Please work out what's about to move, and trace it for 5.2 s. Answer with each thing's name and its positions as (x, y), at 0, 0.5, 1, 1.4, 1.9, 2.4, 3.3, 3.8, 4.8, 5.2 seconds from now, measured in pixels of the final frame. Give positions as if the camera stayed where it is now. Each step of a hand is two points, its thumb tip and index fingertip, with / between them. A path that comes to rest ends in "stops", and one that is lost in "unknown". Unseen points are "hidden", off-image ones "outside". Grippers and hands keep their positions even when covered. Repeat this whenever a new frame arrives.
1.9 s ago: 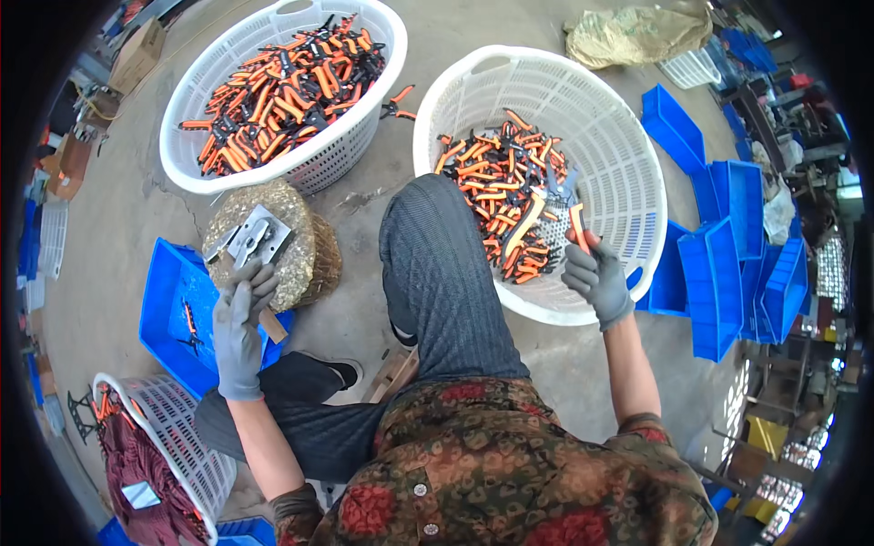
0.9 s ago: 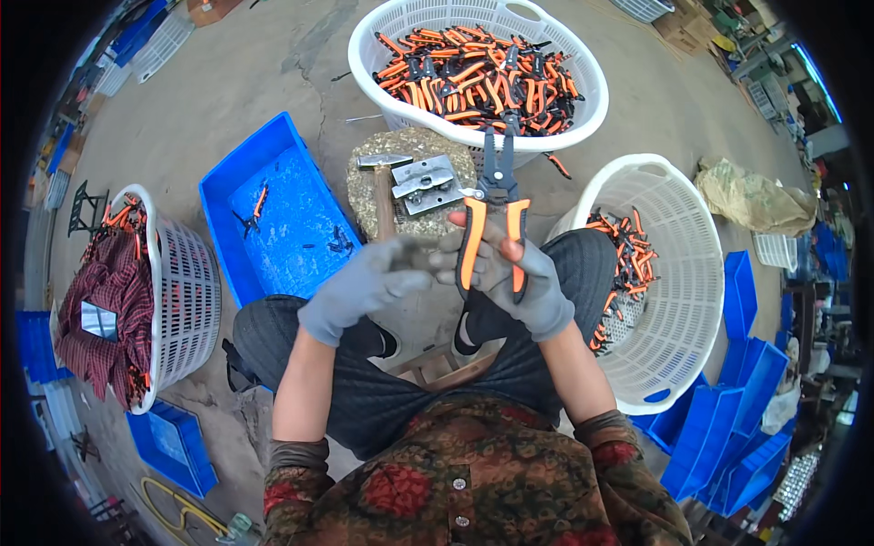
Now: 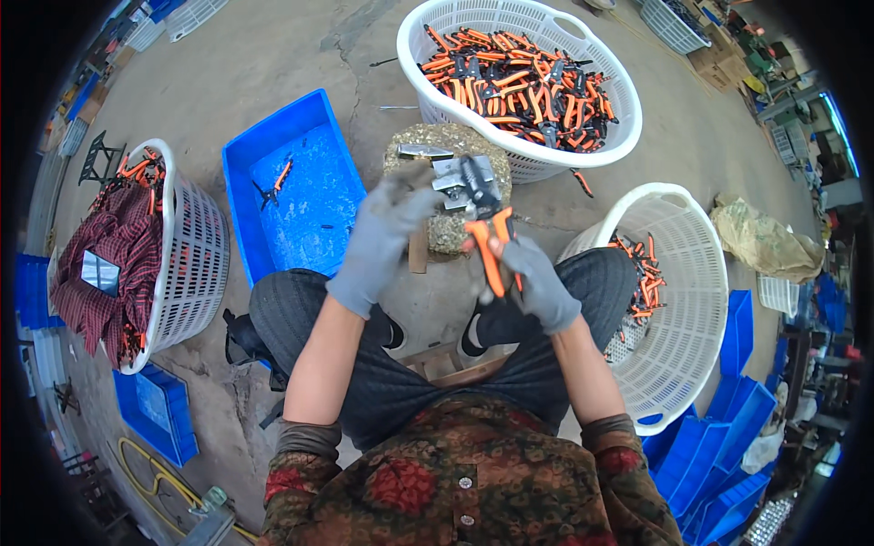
orange and black wire stripper: (488, 221) (517, 145) hidden hidden hidden hidden hidden hidden hidden hidden
orange and black wire stripper: hidden hidden hidden hidden hidden (623, 337) (458, 208) (535, 209) (540, 224) (507, 208)
left hand: (447, 198)/(442, 182) (377, 163)/(391, 156) (409, 170)/(424, 167) (433, 181)/(443, 176) (430, 184)/(436, 183) (448, 183)/(452, 181) (438, 203)/(462, 215) (477, 245)/(478, 278) (500, 282)/(497, 315) (490, 266)/(478, 273)
right hand: (491, 243)/(466, 247) (510, 180)/(521, 184) (580, 79)/(606, 67) (632, 304)/(636, 305) (570, 329)/(566, 333) (637, 335)/(631, 336) (460, 291)/(460, 269) (550, 240)/(518, 247) (531, 253)/(500, 226) (503, 235)/(502, 203)

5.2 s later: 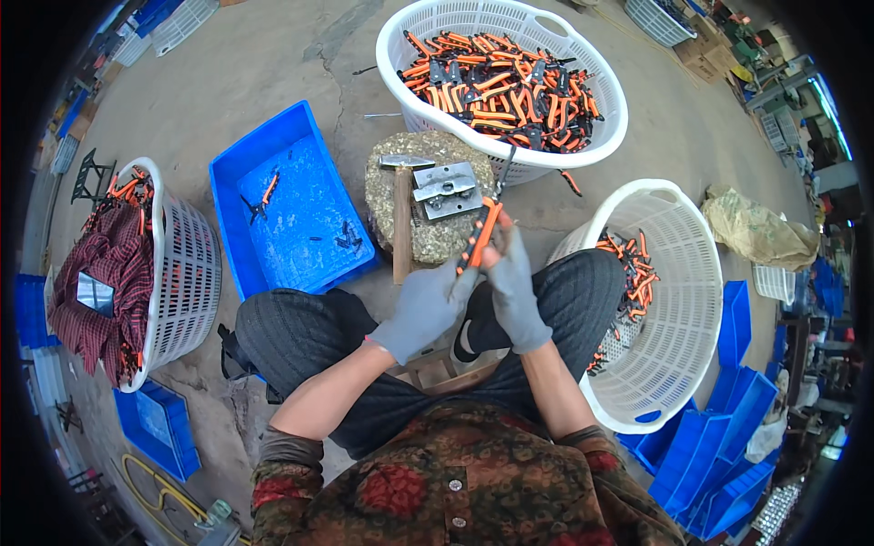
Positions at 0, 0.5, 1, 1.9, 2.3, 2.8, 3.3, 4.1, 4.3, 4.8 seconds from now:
orange and black wire stripper: (489, 214) (488, 223) (482, 203) (481, 172) (483, 187) (498, 211) (479, 233) (469, 257) stops
left hand: (475, 274)/(463, 281) (466, 314)/(448, 314) (471, 314)/(452, 309) (466, 302)/(448, 296) (462, 255)/(471, 246) (480, 282)/(488, 285) (454, 276)/(463, 220) (437, 258)/(456, 254) (434, 265)/(452, 246) (448, 258)/(465, 251)
right hand: (484, 243)/(484, 209) (479, 248)/(468, 231) (494, 205)/(513, 190) (465, 218)/(499, 192) (477, 213)/(502, 192) (482, 245)/(456, 238) (493, 266)/(449, 251) (465, 298)/(441, 277) (448, 304)/(439, 271) (449, 296)/(445, 277)

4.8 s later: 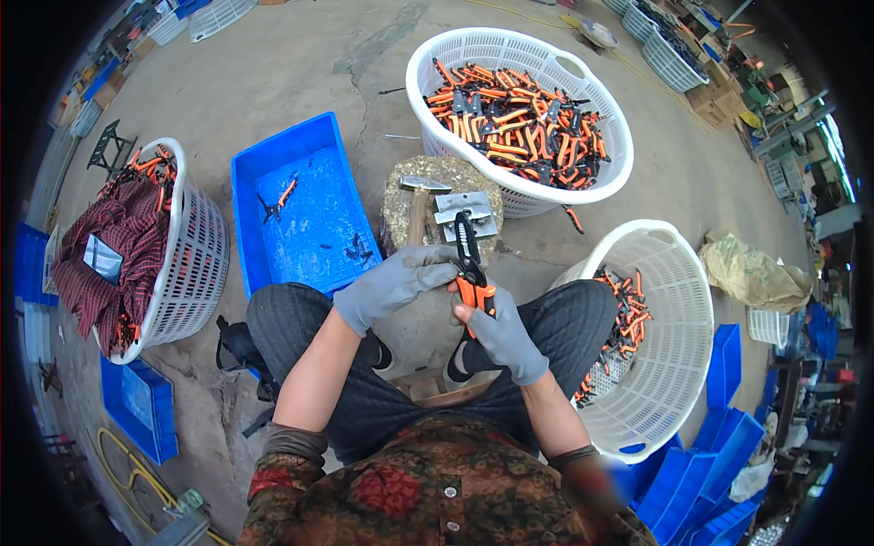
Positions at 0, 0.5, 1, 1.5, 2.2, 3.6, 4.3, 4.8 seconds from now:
orange and black wire stripper: (472, 277) (477, 278) (467, 278) (514, 200) hidden hidden hidden hidden
orange and black wire stripper: hidden hidden hidden hidden hidden (487, 248) (525, 270) (539, 269)
left hand: (457, 273)/(472, 269) (455, 283)/(468, 273) (451, 267)/(468, 271) (409, 219)/(425, 222) (429, 223)/(438, 227) (483, 248)/(484, 250) (490, 322)/(489, 341) (466, 292)/(473, 263)
right hand: (454, 309)/(451, 292) (472, 315)/(449, 301) (470, 310)/(442, 304) (522, 194)/(503, 191) (645, 358)/(637, 357) (523, 330)/(532, 326) (547, 291)/(507, 277) (560, 295)/(506, 289)

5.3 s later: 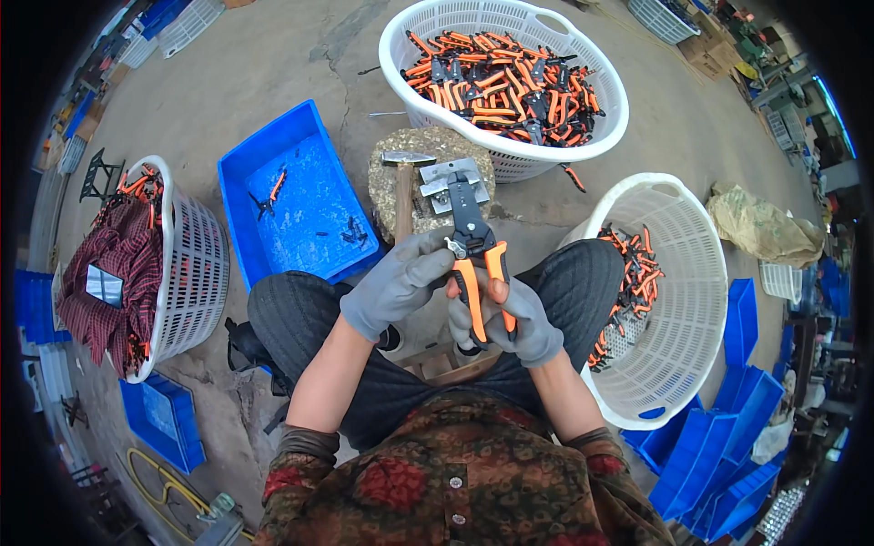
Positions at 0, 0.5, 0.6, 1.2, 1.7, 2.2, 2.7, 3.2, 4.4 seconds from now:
orange and black wire stripper: (475, 251) (459, 239) (472, 214) (518, 193) (497, 163) (500, 191) (512, 140) hidden hidden
left hand: (459, 258)/(483, 240) (439, 237)/(462, 239) (421, 220)/(437, 218) (409, 210)/(425, 209) (406, 207)/(420, 204) (410, 213)/(424, 212) (413, 206)/(425, 205) (415, 211)/(425, 210) (588, 248)/(585, 218)
right hand: (499, 277)/(450, 291) (475, 258)/(443, 268) (483, 215)/(456, 218) (520, 200)/(499, 190) (500, 178)/(507, 171) (503, 216)/(509, 215) (517, 126)/(491, 131) (660, 245)/(645, 242) (568, 305)/(569, 306)

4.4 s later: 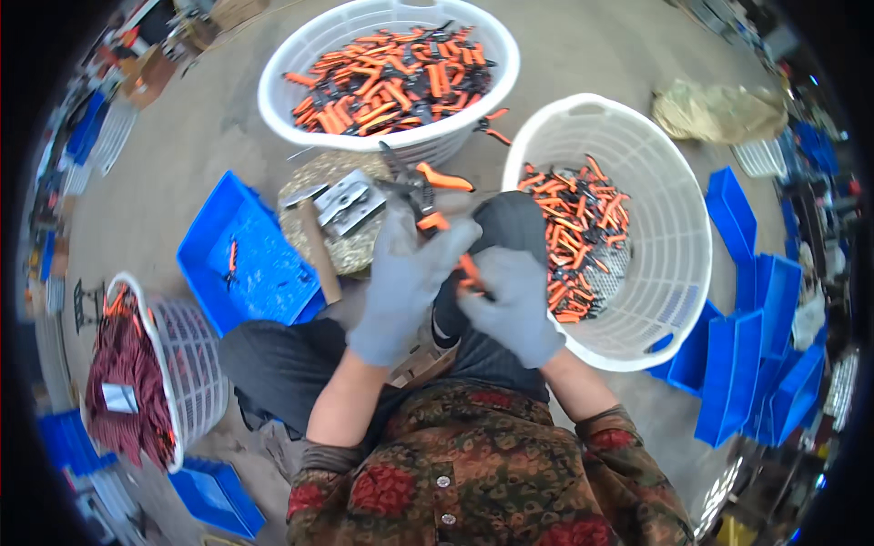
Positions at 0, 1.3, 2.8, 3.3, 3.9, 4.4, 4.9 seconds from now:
orange and black wire stripper: (425, 202) (411, 224) hidden hidden hidden hidden hidden
left hand: (445, 216)/(444, 184) (382, 310)/(396, 315) (264, 210)/(283, 206) (299, 205)/(314, 209) (293, 213)/(307, 217) (287, 209)/(305, 206) (294, 220)/(305, 219)
right hand: (472, 276)/(478, 276) (425, 219)/(385, 232) (374, 62)/(344, 90) (586, 260)/(581, 272) (533, 266)/(521, 269) (590, 240)/(585, 242) (533, 267)/(534, 265)

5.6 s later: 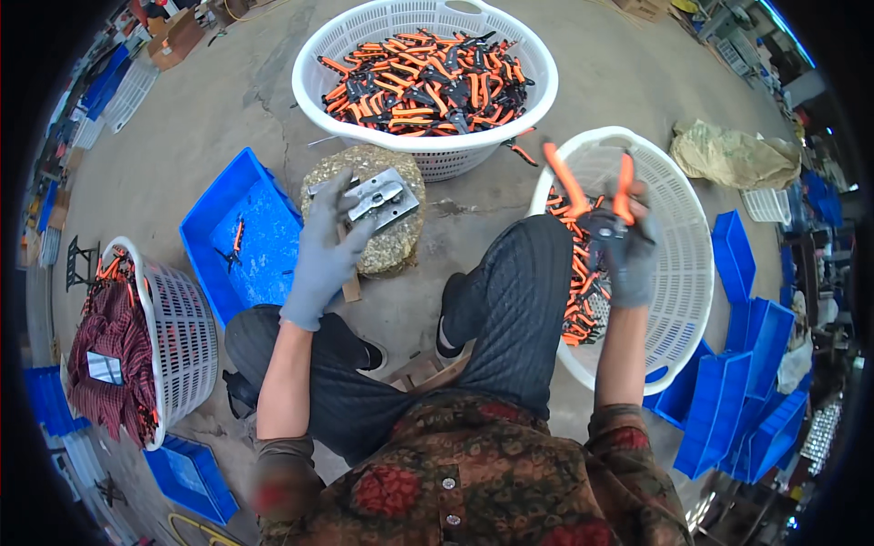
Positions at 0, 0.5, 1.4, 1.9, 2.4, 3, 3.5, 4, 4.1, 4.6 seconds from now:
orange and black wire stripper: (599, 212) (412, 188) (430, 189) (401, 195) (421, 192) (411, 198) hidden hidden hidden hidden
left hand: (365, 212)/(353, 178) (380, 253)/(371, 238) (382, 245)/(395, 281) (412, 266)/(423, 292) (405, 282)/(400, 293) (413, 283)/(404, 294) (393, 256)/(395, 265) (400, 264)/(403, 268) (393, 259)/(394, 263) (399, 251)/(400, 256)
right hand: (633, 207)/(630, 187) (458, 195)/(444, 183) (471, 217)/(425, 196) (420, 221)/(379, 224) (418, 212)/(413, 210) (416, 211)/(429, 207) (477, 51)/(433, 69) (591, 299)/(585, 302) (569, 315)/(567, 317) (575, 300)/(584, 305)

